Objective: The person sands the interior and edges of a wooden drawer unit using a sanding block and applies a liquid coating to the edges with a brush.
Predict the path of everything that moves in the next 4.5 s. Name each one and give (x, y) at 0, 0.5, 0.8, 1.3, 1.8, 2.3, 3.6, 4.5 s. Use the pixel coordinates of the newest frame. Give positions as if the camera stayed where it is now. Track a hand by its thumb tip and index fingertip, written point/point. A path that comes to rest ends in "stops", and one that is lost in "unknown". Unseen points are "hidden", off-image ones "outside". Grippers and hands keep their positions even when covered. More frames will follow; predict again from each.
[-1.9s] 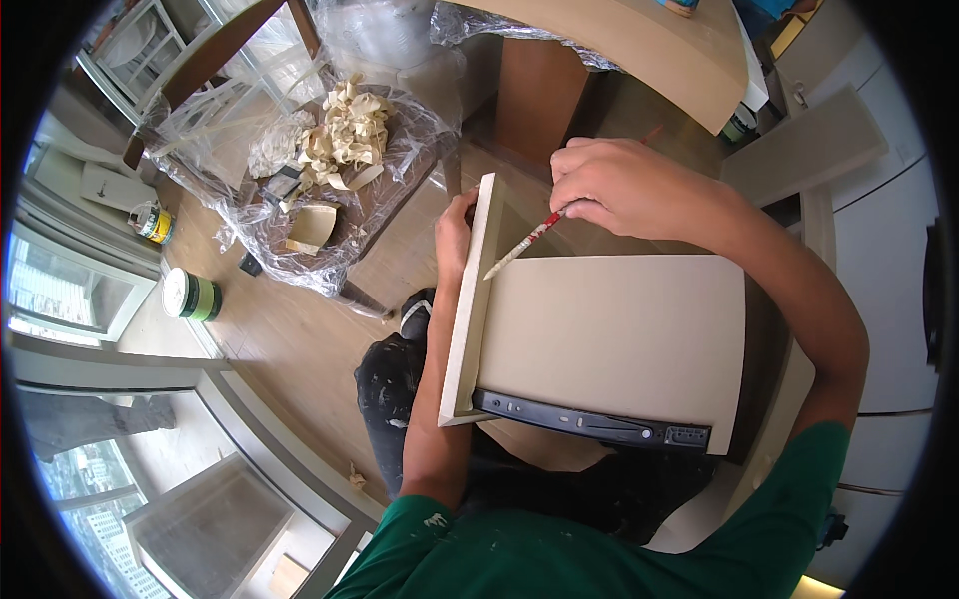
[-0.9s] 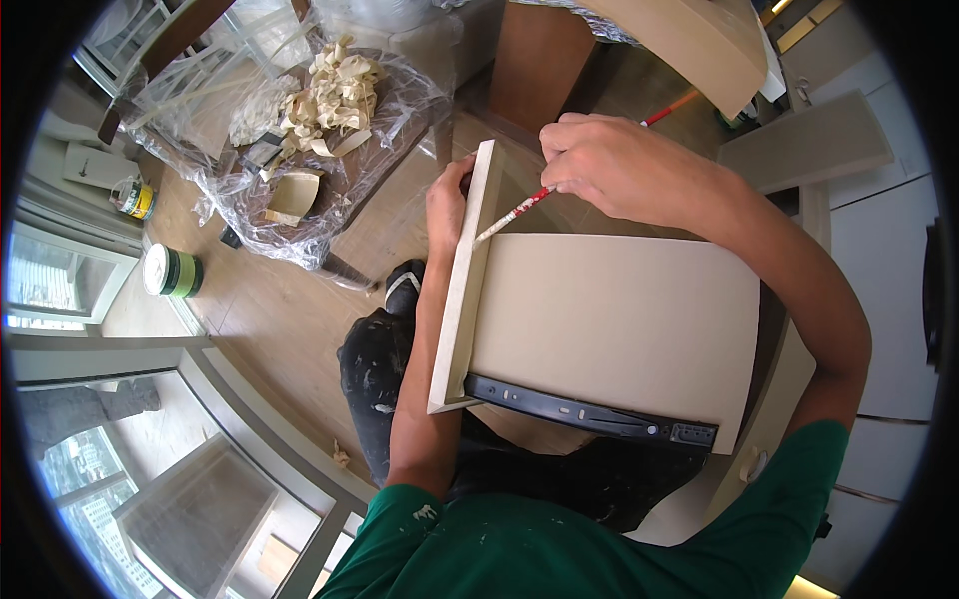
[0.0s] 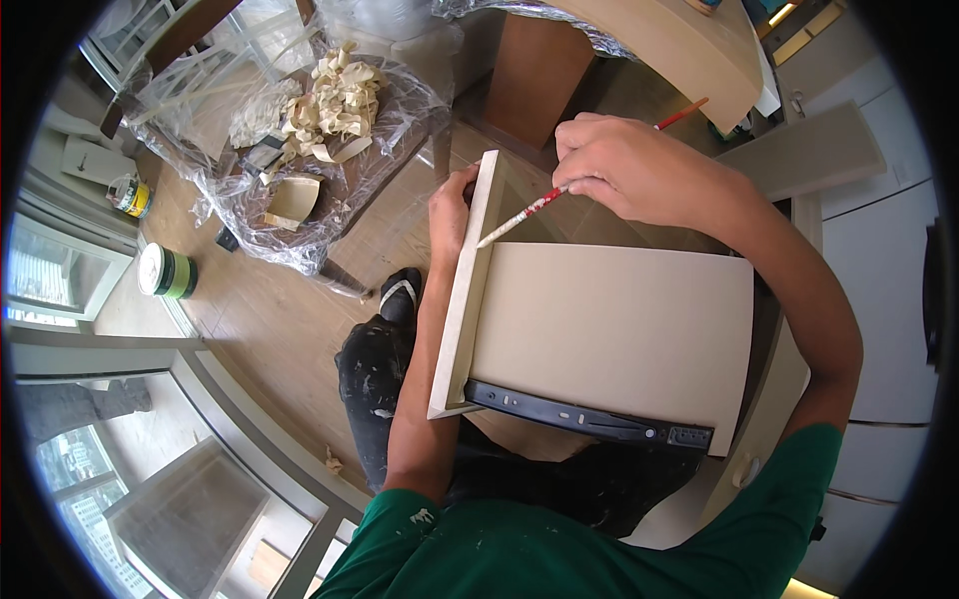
beige wooden drawer with black slide rail: (590, 329) (592, 328) (593, 328) (592, 327) (593, 325) (597, 324) (599, 303) (600, 296)
thin red-handled paintbrush: (592, 168) (597, 174) (596, 181) (597, 180) (607, 154) (601, 155) (329, 106) (360, 135)
left hand: (464, 169)/(485, 165) (466, 169)/(488, 166) (466, 168)/(489, 164) (466, 167)/(487, 166) (466, 167)/(489, 164) (469, 167)/(490, 163) (495, 162)/(517, 158) (502, 159)/(514, 159)
right hand: (574, 186)/(575, 190) (572, 190)/(572, 194) (577, 199)/(576, 203) (570, 195)/(575, 199) (579, 174)/(581, 178) (577, 177)/(577, 181) (309, 141)/(306, 145) (339, 170)/(342, 171)

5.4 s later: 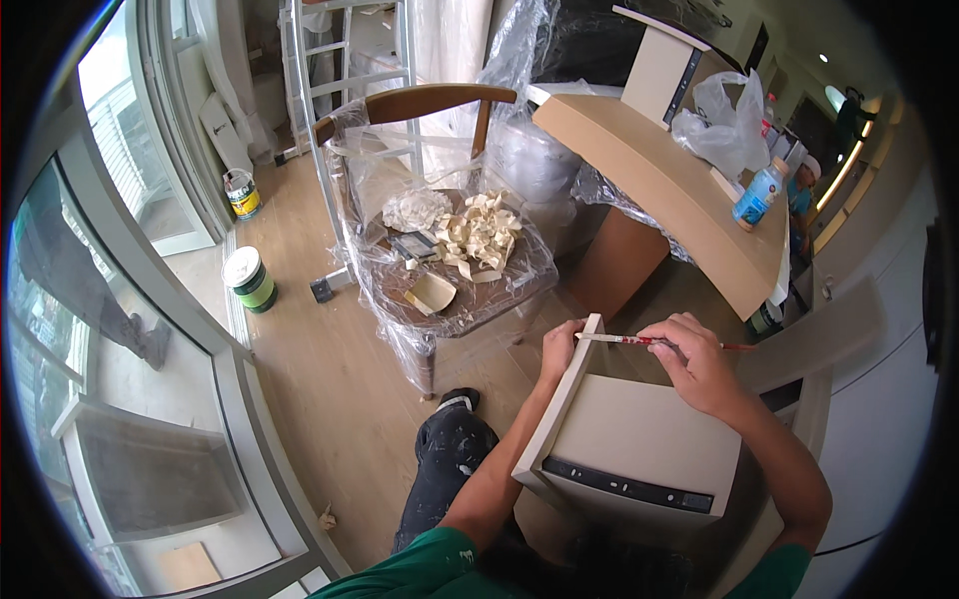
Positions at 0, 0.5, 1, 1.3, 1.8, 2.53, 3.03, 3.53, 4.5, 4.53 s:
beige wooden drawer with black slide rail: (629, 434) (625, 444) (621, 452) (618, 453) (621, 454) (623, 449) (625, 447) (625, 448) (624, 439) (624, 439)
thin red-handled paintbrush: (662, 341) (672, 374) (644, 398) (636, 407) (651, 392) (665, 373) (666, 400) (669, 383) (649, 430) (648, 433)
right hand: (657, 347)/(648, 338) (660, 388)/(647, 377) (626, 415)/(616, 414) (616, 429)/(610, 429) (626, 410)/(616, 410) (640, 381)/(633, 381) (631, 407)/(626, 407) (637, 391)/(628, 391) (619, 444)/(615, 441) (617, 448)/(614, 445)

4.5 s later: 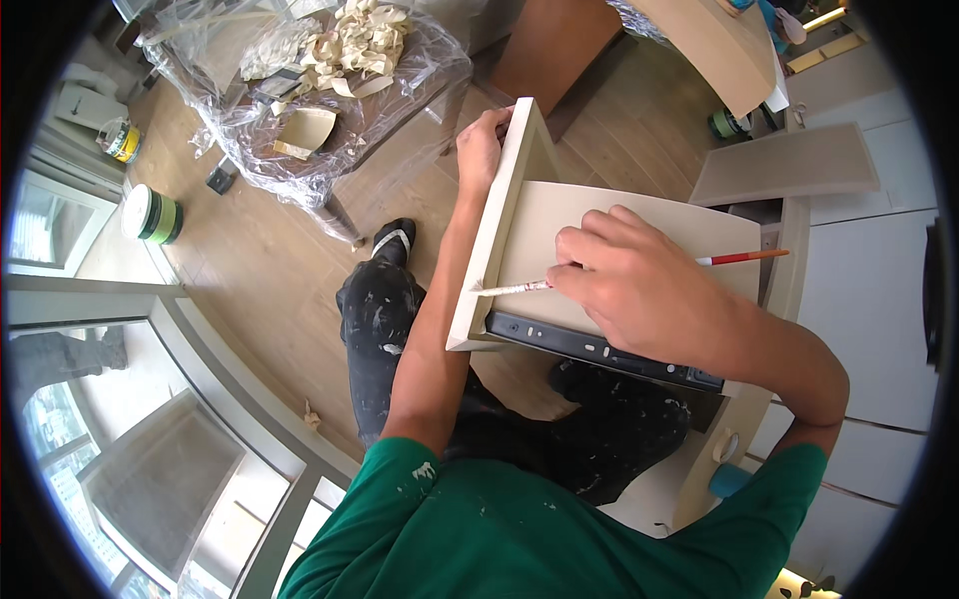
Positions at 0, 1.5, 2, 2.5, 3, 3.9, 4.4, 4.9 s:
beige wooden drawer with black slide rail: (592, 262) (596, 261) (597, 262) (596, 260) (598, 262) (600, 266) (608, 261) (616, 291)
thin red-handled paintbrush: (629, 273) (611, 255) (615, 248) (616, 248) (615, 249) (634, 170) (802, 191) (758, 357)
left hand: (497, 109)/(519, 109) (500, 109)/(520, 110) (500, 109)/(522, 111) (499, 109)/(520, 110) (500, 109)/(521, 109) (498, 112)/(521, 112) (494, 114)/(514, 109) (473, 104)/(514, 120)
right hand: (587, 296)/(581, 291) (578, 297)/(549, 293) (575, 291)/(549, 285) (580, 290)/(553, 282) (574, 288)/(547, 282) (590, 191)/(578, 195) (798, 196)/(796, 182) (751, 356)/(742, 341)

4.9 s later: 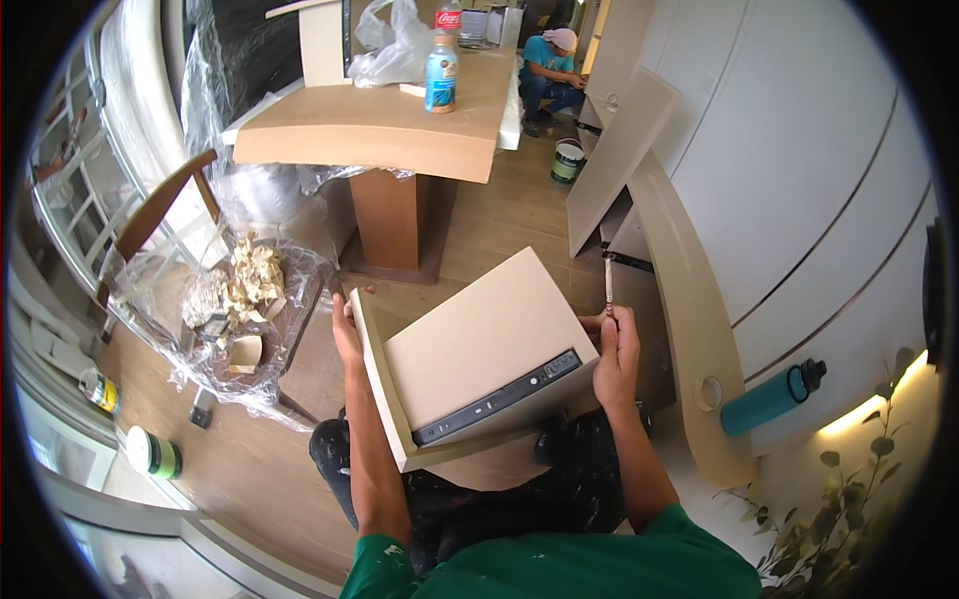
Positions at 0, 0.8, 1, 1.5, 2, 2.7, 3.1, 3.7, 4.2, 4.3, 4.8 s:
beige wooden drawer with black slide rail: (472, 356) (502, 316) (537, 315) (524, 311) (529, 316) (482, 325) (495, 319) (521, 319) (515, 316) stops
thin red-handled paintbrush: (610, 311) (649, 298) (669, 304) (658, 295) (663, 343) (653, 344) (626, 288) (632, 312) (627, 306) (627, 305) (621, 297)
left hand: (326, 296)/(357, 291) (374, 218)/(399, 227) (390, 267)/(412, 257) (445, 338)/(404, 312) (434, 304)/(411, 271) (389, 294)/(380, 259) (382, 302)/(358, 248) (376, 324)/(393, 302) (367, 326)/(378, 311) (367, 324)/(376, 310) (361, 293)/(367, 285)
right hand: (601, 316)/(589, 314) (652, 304)/(642, 299) (667, 309)/(656, 303) (655, 298)/(646, 291) (658, 345)/(651, 334) (647, 345)/(643, 335) (607, 273)/(612, 285) (617, 284)/(625, 309) (609, 282)/(617, 303) (608, 280)/(615, 301) (599, 276)/(608, 292)

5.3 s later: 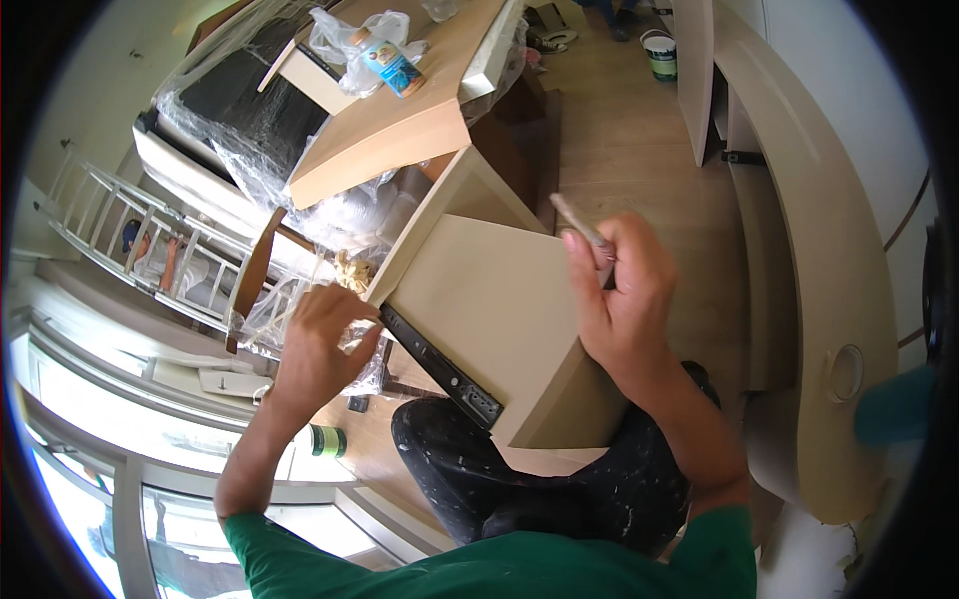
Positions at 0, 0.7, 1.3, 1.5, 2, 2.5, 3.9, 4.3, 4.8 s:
beige wooden drawer with black slide rail: (491, 307) (495, 326) (454, 372) (439, 367) (420, 367) (458, 358) (456, 351) stops
thin red-handled paintbrush: (610, 258) (662, 213) (563, 322) (489, 402) (459, 441) (552, 433) (459, 141) (275, 273) (288, 375)
left hand: (377, 330)/(373, 318) (415, 441)/(402, 363) (354, 499)/(338, 428) (343, 493)/(335, 431) (322, 476)/(336, 427) (328, 332)/(333, 331) (356, 342)/(354, 261) (292, 305)/(330, 314) (324, 355)/(324, 346)
right hand: (573, 242)/(593, 257) (624, 217)/(649, 236) (527, 353)/(568, 344) (475, 440)/(512, 420) (457, 456)/(479, 443) (505, 456)/(541, 443) (182, 217)/(221, 223) (268, 268)/(282, 234) (356, 365)/(363, 339)

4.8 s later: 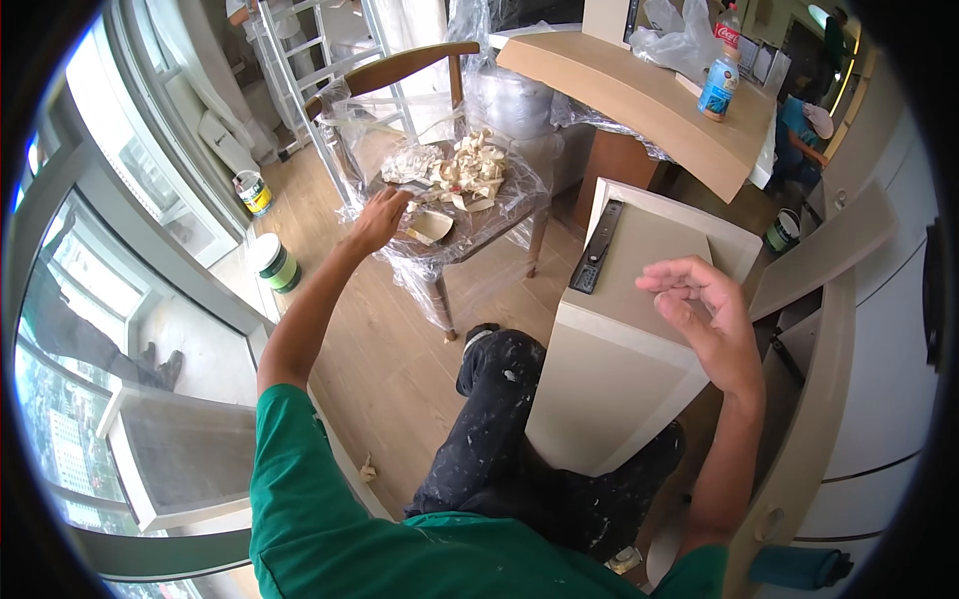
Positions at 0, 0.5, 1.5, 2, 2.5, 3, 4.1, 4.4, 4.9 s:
thin red-handled paintbrush: (412, 199) (445, 220) (460, 210) (460, 210) hidden hidden hidden hidden hidden
dark gray sandpaper piece: (415, 189) (415, 189) (419, 185) (553, 100) (827, 307) (817, 338) (789, 348) (788, 368) (774, 352)
left hand: (407, 203)/(412, 194) (408, 228)/(414, 217) (411, 189)/(409, 188) (495, 86)/(502, 89) (798, 235)/(795, 243) (808, 325)/(813, 291) (792, 351)/(809, 319) (786, 385)/(807, 335) (796, 350)/(785, 329)
right hand: (656, 301)/(650, 277) (641, 323)/(641, 291) (635, 331)/(637, 297) (627, 319)/(631, 291) (705, 345)/(738, 334) (773, 360)/(799, 332) (781, 367)/(808, 347) (783, 368)/(808, 345) (754, 367)/(786, 335)

